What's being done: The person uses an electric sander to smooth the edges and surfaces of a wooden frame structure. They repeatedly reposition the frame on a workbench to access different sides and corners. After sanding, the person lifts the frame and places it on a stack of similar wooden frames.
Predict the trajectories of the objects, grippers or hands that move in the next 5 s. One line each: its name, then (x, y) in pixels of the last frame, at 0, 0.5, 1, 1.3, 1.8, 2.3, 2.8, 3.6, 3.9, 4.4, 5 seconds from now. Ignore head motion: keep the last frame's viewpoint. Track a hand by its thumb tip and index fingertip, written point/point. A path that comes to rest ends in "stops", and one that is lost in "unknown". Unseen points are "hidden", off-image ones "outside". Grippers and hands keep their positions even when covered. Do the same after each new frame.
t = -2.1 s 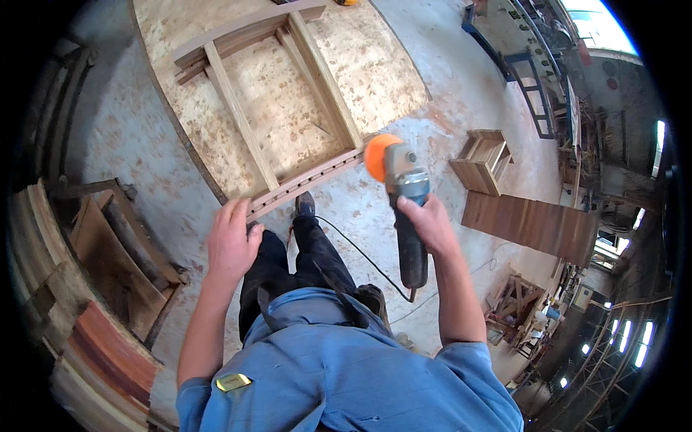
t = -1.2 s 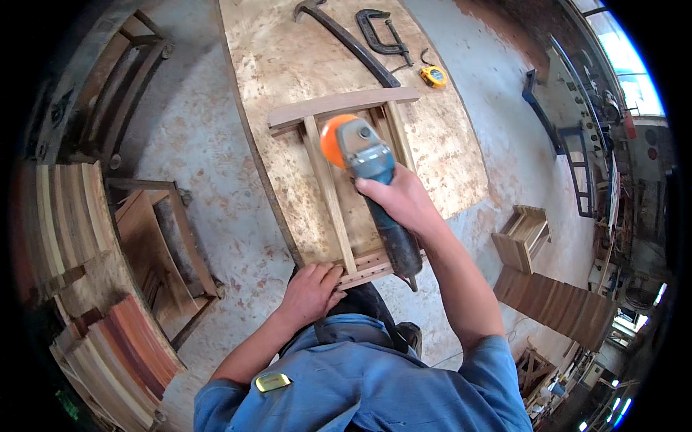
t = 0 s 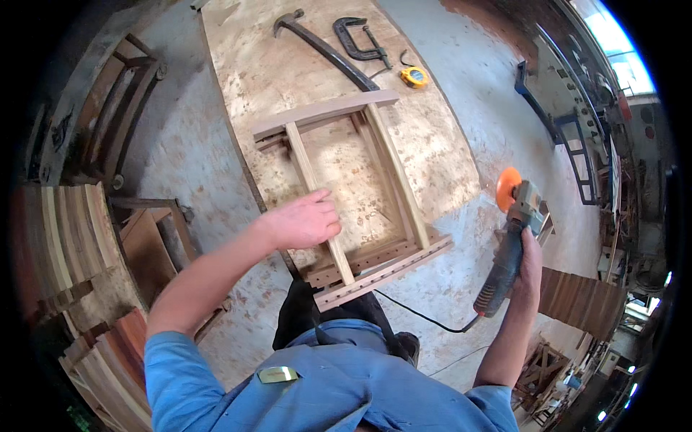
electric sander with orange disc: (511, 240) (516, 287) (466, 294) (429, 290) (423, 294) (403, 289) (342, 188) (426, 137) (469, 201) (510, 263) (470, 259)
wooden frame with pinkish rails: (355, 194) (390, 157) (370, 200) (377, 206) (357, 212) (339, 197) (332, 187) (335, 177) (338, 179) (350, 263) hidden
left hand: (324, 237)/(329, 229) (294, 93)/(291, 107) (289, 168)/(282, 174) (302, 193)/(297, 196) (311, 192)/(308, 198) (314, 199)/(316, 207) (336, 246)/(329, 246) (334, 249)/(324, 241) (366, 276)/(360, 246) (367, 292)/(355, 280) (162, 414)/(154, 419)
right hand: (526, 226)/(513, 231) (528, 278)/(517, 279) (461, 303)/(461, 290) (423, 300)/(433, 286) (414, 308)/(423, 289) (396, 306)/(407, 285) (327, 181)/(345, 178) (415, 113)/(418, 134) (475, 186)/(466, 191) (520, 249)/(508, 247) (484, 241)/(472, 244)

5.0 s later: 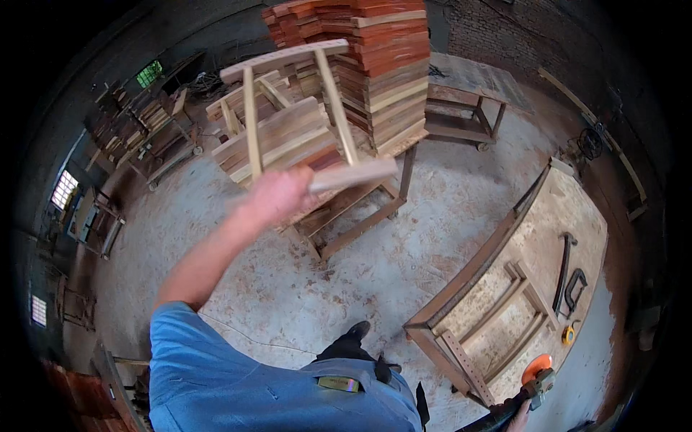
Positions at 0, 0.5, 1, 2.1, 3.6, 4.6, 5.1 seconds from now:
electric sander with orange disc: (512, 403) (501, 378) (478, 395) (460, 421) (530, 344) outside outside
wooden frame with pinkish rails: (297, 119) (246, 96) (272, 126) (325, 124) stops
wooden frame with reddish drilled rail: (497, 329) (497, 329) (497, 329) (496, 330) (494, 330) (563, 291) (481, 314)
left hand: (314, 201)/(301, 188) (265, 130)/(257, 118) (260, 114)/(256, 97) (431, 339)/(448, 329) (424, 346)/(440, 342) (569, 290)/(571, 286) (500, 279)/(494, 282)
right hand: (533, 395)/(519, 400) (512, 376)/(504, 378) (483, 389)/(478, 392) (465, 414)/(459, 419) (539, 331)/(529, 342) outside outside

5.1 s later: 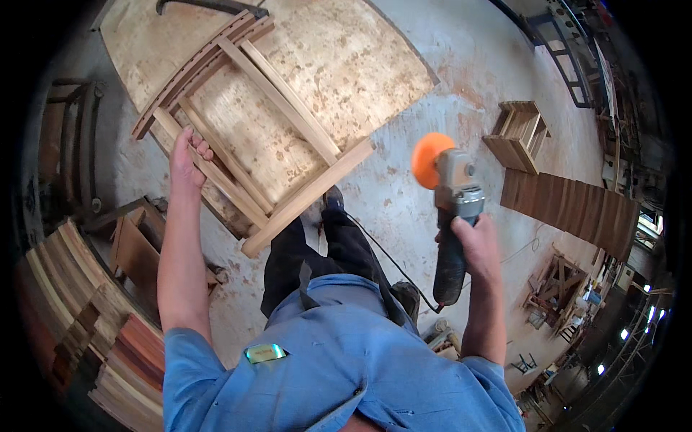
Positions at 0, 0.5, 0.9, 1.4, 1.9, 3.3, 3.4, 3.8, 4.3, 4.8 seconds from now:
electric sander with orange disc: (453, 216) (372, 229) (403, 211) (323, 263) (294, 173) (304, 50) (320, 54) (425, 148) (475, 173) (434, 176)
wooden frame with reddish drilled rail: (247, 132) (252, 140) (257, 141) (264, 141) (258, 135) (267, 138) (261, 139) (257, 130) (205, 174) (123, 420)
left hand: (187, 125)/(191, 133) (204, 146)/(212, 151) (210, 147)/(219, 151) (211, 146)/(221, 152) (251, 191)/(250, 187) (265, 207)/(259, 200) (255, 203)/(244, 194) (321, 206)/(309, 188) (292, 237)/(270, 230) (193, 402)/(186, 409)
right hand: (454, 222)/(448, 217) (362, 244)/(380, 221) (387, 222)/(398, 208) (330, 286)/(343, 254) (280, 184)/(297, 162) (282, 34)/(303, 48) (304, 33)/(319, 49) (427, 134)/(421, 142) (481, 155)/(472, 156) (437, 155)/(422, 155)

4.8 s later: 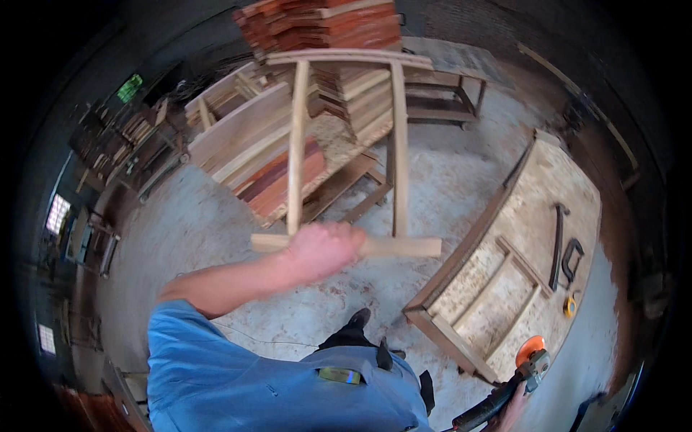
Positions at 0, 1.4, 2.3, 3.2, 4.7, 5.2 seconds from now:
electric sander with orange disc: (508, 389) (477, 375) (441, 354) (482, 362) (528, 328) (522, 419)
wooden frame with reddish drilled rail: (348, 151) (233, 105) (251, 103) stops
wooden frame with pale yellowish rail: (497, 308) (497, 308) (497, 308) (496, 293) (500, 290) (526, 301)
left hand: (352, 251)/(343, 240) (269, 108)/(262, 91) (417, 300)/(423, 292) (434, 320)/(448, 318) (460, 303)/(469, 305) (503, 309)/(506, 307)
right hand: (524, 380)/(513, 381) (477, 370)/(474, 372) (435, 351)/(439, 361) (484, 355)/(483, 360) (537, 320)/(529, 327) (534, 416)/(524, 417)

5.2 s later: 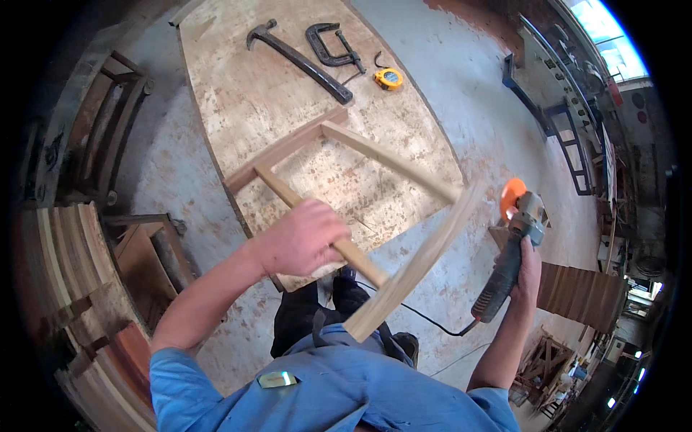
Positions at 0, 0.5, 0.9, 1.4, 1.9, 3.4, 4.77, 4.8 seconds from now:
electric sander with orange disc: (512, 248) (459, 276) (404, 277) (415, 268) (395, 276) (277, 194) (415, 202) (424, 211)
wooden frame with pale yellowish rail: (351, 194) (293, 196) (295, 201) (296, 198) (299, 200) (282, 191) (291, 191) (293, 191)
left hand: (339, 250)/(340, 236) (238, 173)/(239, 185) (252, 187)/(232, 182) (254, 191)/(235, 188) (255, 190)/(236, 189) (291, 247)/(286, 254) (309, 255)/(300, 249) (318, 260)/(309, 248)
right hand: (524, 236)/(513, 239) (458, 279)/(453, 276) (394, 286)/(402, 273) (401, 268)/(411, 261) (383, 284)/(396, 272) (260, 194)/(285, 188) (413, 181)/(409, 187) (423, 193)/(417, 197)

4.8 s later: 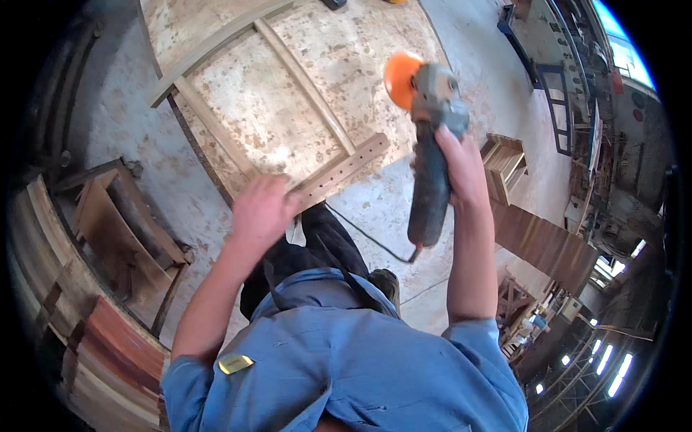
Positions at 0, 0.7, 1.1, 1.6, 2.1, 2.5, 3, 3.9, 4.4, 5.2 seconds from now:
electric sander with orange disc: (434, 145) (376, 238) (314, 260) (421, 196) (438, 230) (452, 220) (446, 202) (392, 214) (296, 255) (296, 244)
wooden frame with pale yellowish rail: (266, 110) (272, 131) (272, 131) (272, 131) (267, 117) (258, 133) (150, 194) outside (90, 413) (89, 392)
left hand: (294, 194)/(283, 179) (247, 257)/(229, 242) (234, 272)/(222, 258) (240, 246)/(229, 231) (317, 193)/(302, 177) (296, 205)/(286, 193) (143, 258)/(83, 237) unknown
right hand: (437, 123)/(424, 126) (371, 254)/(378, 230) (314, 282)/(330, 253) (413, 187)/(415, 184) (436, 227)/(432, 223) (456, 210)/(448, 210) (450, 192)/(441, 191) (420, 189)/(381, 192) (299, 243)/(267, 235) (307, 231)/(271, 228)

